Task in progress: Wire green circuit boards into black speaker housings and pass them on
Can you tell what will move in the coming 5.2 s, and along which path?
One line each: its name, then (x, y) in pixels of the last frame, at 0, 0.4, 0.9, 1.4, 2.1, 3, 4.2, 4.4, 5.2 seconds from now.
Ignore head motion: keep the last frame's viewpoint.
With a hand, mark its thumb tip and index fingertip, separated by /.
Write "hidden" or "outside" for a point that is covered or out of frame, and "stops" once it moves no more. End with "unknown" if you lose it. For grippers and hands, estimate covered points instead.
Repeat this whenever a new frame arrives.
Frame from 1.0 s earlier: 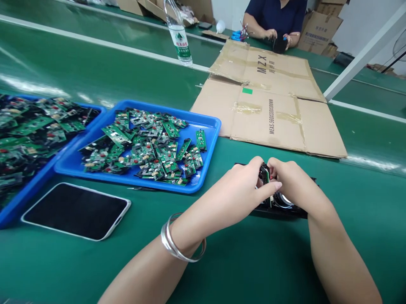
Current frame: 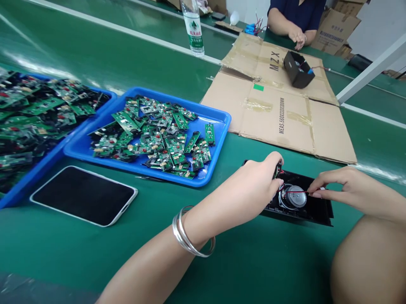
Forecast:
black speaker housing: (289, 196) (289, 196) (289, 196) (289, 196) (289, 196) (289, 196) (287, 200) (286, 201) outside
green circuit board: (278, 171) (275, 171) (267, 165) (266, 164) (265, 164) (267, 163) (277, 168) (270, 165) outside
left hand: (279, 179)/(282, 173) (278, 180)/(282, 170) (277, 171)/(278, 161) (277, 169)/(277, 161) (277, 170)/(276, 158) (282, 170)/(283, 158) (291, 183)/(282, 161) (290, 168)/(275, 154) (311, 174)/(273, 155)
right hand: (312, 192)/(309, 197) (311, 182)/(305, 176) (302, 185)/(299, 182) (280, 188)/(287, 188) (282, 179)/(281, 187) (281, 178)/(278, 178) (287, 215)/(283, 163) (292, 226)/(287, 179) outside

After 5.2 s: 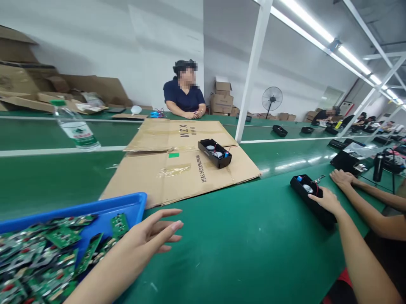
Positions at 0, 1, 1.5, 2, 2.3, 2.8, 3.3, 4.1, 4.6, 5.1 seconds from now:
black speaker housing: (214, 154) (221, 151) (231, 179) (228, 235) (228, 236) (228, 243) stops
green circuit board: hidden hidden hidden hidden hidden hidden (59, 290) (145, 265) (145, 266) (165, 275)
left hand: (182, 220)/(181, 214) (225, 167)/(224, 157) (233, 200)/(227, 198) (189, 275)/(194, 262) (107, 271)/(98, 262) (71, 284)/(78, 271) (80, 277)/(86, 265) (139, 266)/(155, 263) (137, 263)/(160, 249) (174, 275)/(172, 260)
right hand: (312, 191)/(319, 186) (257, 197)/(254, 195) (258, 196)/(256, 188) (243, 237)/(242, 228) (234, 254)/(241, 251) (199, 282)/(179, 299) (193, 242)/(191, 239) (192, 245)/(192, 246) (191, 242)/(188, 250) (181, 270)/(187, 285)

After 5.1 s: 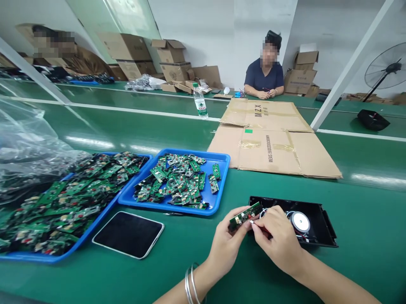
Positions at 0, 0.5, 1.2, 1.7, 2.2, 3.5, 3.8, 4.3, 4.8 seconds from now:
green circuit board: (245, 217) (251, 219) (252, 223) (279, 220) (274, 207) (276, 208) (275, 207) (274, 210) (272, 204)
left hand: (251, 222)/(249, 210) (254, 234)/(254, 213) (257, 237)/(261, 227) (294, 227)/(290, 221) (280, 214)/(283, 209) (280, 213)/(284, 214) (277, 211)/(282, 214) (277, 216)/(280, 220) (273, 209)/(273, 211)
right hand: (258, 222)/(260, 236) (261, 222)/(261, 233) (271, 225)/(267, 222) (306, 240)/(302, 237) (293, 211)/(294, 214) (284, 213)/(285, 222) (282, 214)/(280, 213) (285, 212)/(279, 206) (291, 207)/(287, 209)

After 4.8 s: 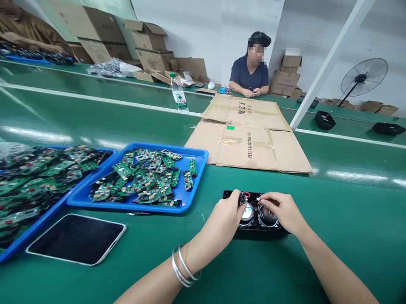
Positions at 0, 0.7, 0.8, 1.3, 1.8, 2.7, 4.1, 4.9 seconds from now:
green circuit board: (242, 199) (243, 201) (243, 201) (245, 203) (247, 206) (245, 208) (261, 211) (261, 212)
left hand: (244, 204)/(243, 206) (248, 205)/(247, 209) (248, 205)/(247, 209) (249, 208)/(248, 210) (248, 212)/(249, 214) (253, 206)/(241, 201) (258, 221)/(257, 229) (259, 220)/(259, 226)
right hand: (261, 201)/(258, 203) (255, 210)/(252, 215) (255, 211)/(252, 216) (253, 213)/(251, 218) (252, 213)/(249, 212) (252, 213)/(248, 218) (266, 216)/(262, 211) (269, 216)/(261, 211)

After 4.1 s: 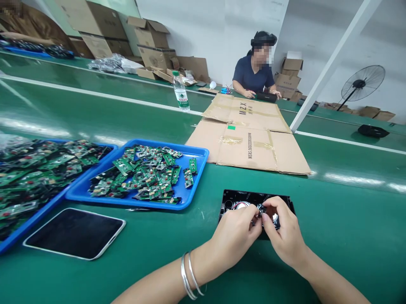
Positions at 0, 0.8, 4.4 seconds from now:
left hand: (258, 219)/(256, 227) (258, 218)/(258, 224) (247, 197)/(245, 190)

